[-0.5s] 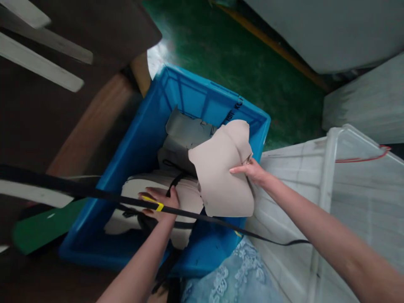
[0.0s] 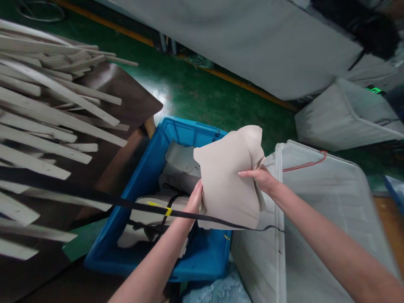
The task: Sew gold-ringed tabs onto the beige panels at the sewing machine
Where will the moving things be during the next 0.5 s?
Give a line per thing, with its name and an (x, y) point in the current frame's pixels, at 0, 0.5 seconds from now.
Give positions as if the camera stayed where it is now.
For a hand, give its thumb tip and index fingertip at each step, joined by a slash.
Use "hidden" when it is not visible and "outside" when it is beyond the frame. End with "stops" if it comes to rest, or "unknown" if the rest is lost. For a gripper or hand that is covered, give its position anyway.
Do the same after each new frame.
stack of beige panels: (230, 178) (272, 189)
right hand: (240, 176)/(239, 163) (300, 176)/(286, 154)

